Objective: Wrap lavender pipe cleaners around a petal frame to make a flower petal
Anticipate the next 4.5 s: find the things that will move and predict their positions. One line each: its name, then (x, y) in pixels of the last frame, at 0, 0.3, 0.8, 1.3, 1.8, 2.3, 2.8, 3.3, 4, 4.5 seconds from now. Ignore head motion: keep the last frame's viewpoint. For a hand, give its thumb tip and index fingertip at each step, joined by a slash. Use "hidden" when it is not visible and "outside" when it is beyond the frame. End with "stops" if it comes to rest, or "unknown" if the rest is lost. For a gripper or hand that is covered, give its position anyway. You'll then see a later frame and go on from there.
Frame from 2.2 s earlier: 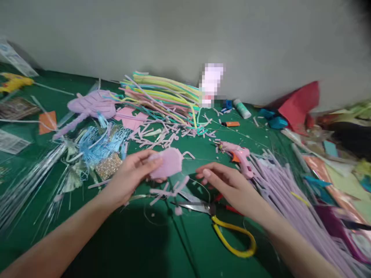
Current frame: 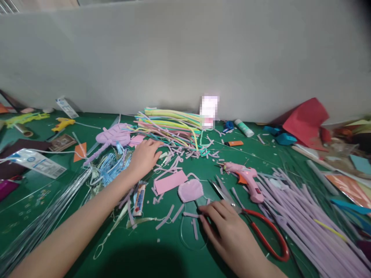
lavender pipe cleaner petal: (191, 190) (191, 190) (191, 190) (191, 190) (191, 190) (191, 190) (191, 190) (192, 196) (195, 202) (195, 200)
pink paper rectangle: (170, 182) (170, 182) (170, 182) (170, 182) (170, 182) (170, 182) (167, 168) (163, 171) stops
left hand: (160, 151)/(163, 145) (169, 144)/(173, 139) (190, 144)/(191, 146) (166, 138)/(166, 141) (144, 157)/(152, 154) (161, 169)/(163, 162) (157, 170)/(158, 171) (188, 202)/(188, 194) (187, 201)/(189, 194) (189, 206)/(191, 188)
right hand: (205, 216)/(197, 213) (208, 214)/(200, 209) (207, 216)/(199, 213) (206, 217)/(198, 213) (206, 218)/(199, 214) (200, 227)/(200, 216) (206, 224)/(201, 217) (201, 232)/(196, 228) (201, 227)/(196, 229) (201, 221)/(195, 224)

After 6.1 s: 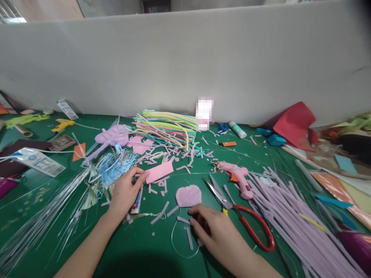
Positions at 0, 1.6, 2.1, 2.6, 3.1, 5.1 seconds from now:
long lavender pipe cleaner: hidden hidden (299, 188) (267, 209) (261, 207) (234, 216)
left hand: (147, 172)/(145, 178) (148, 172)/(148, 174) (148, 173)/(148, 173) (170, 203)/(170, 188) (170, 200)/(176, 199) (167, 202)/(170, 206)
right hand: (194, 219)/(189, 218) (290, 199)/(289, 203) (279, 180)/(279, 181) (201, 198)/(194, 200) (205, 198)/(196, 198) (230, 213)/(224, 218)

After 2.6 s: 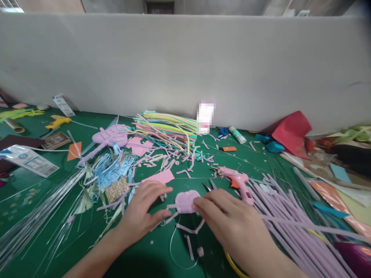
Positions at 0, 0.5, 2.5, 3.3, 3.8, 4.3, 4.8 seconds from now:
long lavender pipe cleaner: (275, 220) (267, 217) (239, 226) (256, 209) outside outside outside
left hand: (171, 210)/(172, 193) (171, 206)/(177, 205) (168, 209)/(172, 213) (156, 189)/(155, 195) (168, 216)/(171, 223) (177, 223)/(175, 234) (177, 213)/(174, 224)
right hand: (205, 206)/(197, 207) (208, 205)/(199, 204) (235, 222)/(228, 227) (248, 207)/(242, 212) (226, 262)/(217, 260) (216, 239)/(212, 255) (241, 240)/(235, 237)

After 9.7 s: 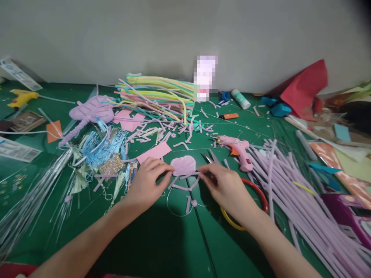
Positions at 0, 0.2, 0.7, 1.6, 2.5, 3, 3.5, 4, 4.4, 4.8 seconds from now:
short lavender pipe cleaner: (187, 175) (188, 175) (185, 174) (181, 163) (181, 175) (180, 183) (184, 176) (170, 178) (167, 177) (170, 175)
left hand: (171, 171)/(174, 172) (177, 177)/(175, 175) (177, 178)/(175, 178) (165, 174)/(167, 159) (168, 161)/(166, 174) (177, 174)/(167, 191) (172, 170)/(173, 178) (172, 165)/(172, 173) (166, 163)/(167, 171) (168, 165)/(168, 171)
right hand: (202, 175)/(198, 174) (201, 174)/(196, 175) (196, 174)/(192, 175) (190, 159)/(187, 160) (177, 175)/(178, 175) (173, 182)/(174, 182) (178, 175)/(179, 179) (174, 184)/(167, 177) (178, 175)/(176, 172) (180, 176)/(175, 174)

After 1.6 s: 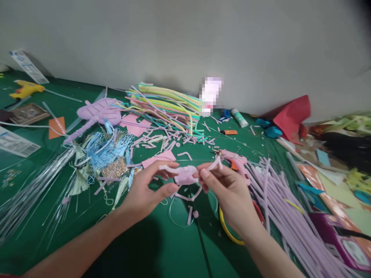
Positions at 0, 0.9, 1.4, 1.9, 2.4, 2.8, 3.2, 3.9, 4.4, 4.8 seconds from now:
short lavender pipe cleaner: (192, 173) (190, 184) (189, 192) (192, 185) (178, 186) (174, 185) (177, 184) (182, 183) (195, 183) (195, 189)
left hand: (177, 182)/(178, 167) (178, 170)/(173, 182) (187, 183)/(175, 199) (180, 178)/(180, 187) (180, 174)/(180, 181) (175, 171)/(175, 180) (176, 174)/(175, 179) (178, 176)/(174, 184) (176, 185)/(176, 189) (182, 189)/(182, 195)
right hand: (202, 170)/(197, 170) (185, 183)/(187, 184) (182, 191)/(184, 191) (186, 184)/(188, 188) (181, 193)/(175, 185) (185, 184)/(183, 181) (186, 185)/(181, 182) (194, 181)/(188, 178) (199, 182)/(197, 174) (187, 188)/(186, 186)

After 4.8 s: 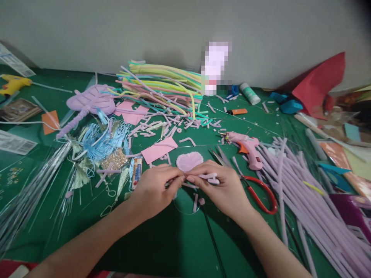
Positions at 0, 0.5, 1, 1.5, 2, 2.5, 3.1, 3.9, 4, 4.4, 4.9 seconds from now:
short lavender pipe cleaner: (198, 177) (202, 168) (204, 167) (207, 164) (208, 170) (211, 168) (215, 172) (211, 171) (210, 169) (199, 171) (195, 176)
left hand: (185, 177)/(185, 184) (184, 176)/(180, 185) (181, 172)/(177, 182) (185, 173)/(179, 185) (183, 175)/(176, 187) (189, 180)/(182, 195) (188, 184)/(179, 197) (184, 179)/(177, 191) (185, 178)/(181, 185) (186, 186)/(191, 190) (188, 184)/(190, 182)
right hand: (190, 177)/(188, 174) (206, 162)/(206, 170) (208, 159)/(210, 172) (193, 170)/(195, 172) (213, 163)/(214, 170) (193, 184)/(195, 178) (237, 162)/(238, 164) (218, 164)/(220, 170) (214, 165)/(217, 171) (199, 166)/(205, 179) (197, 167)/(202, 182)

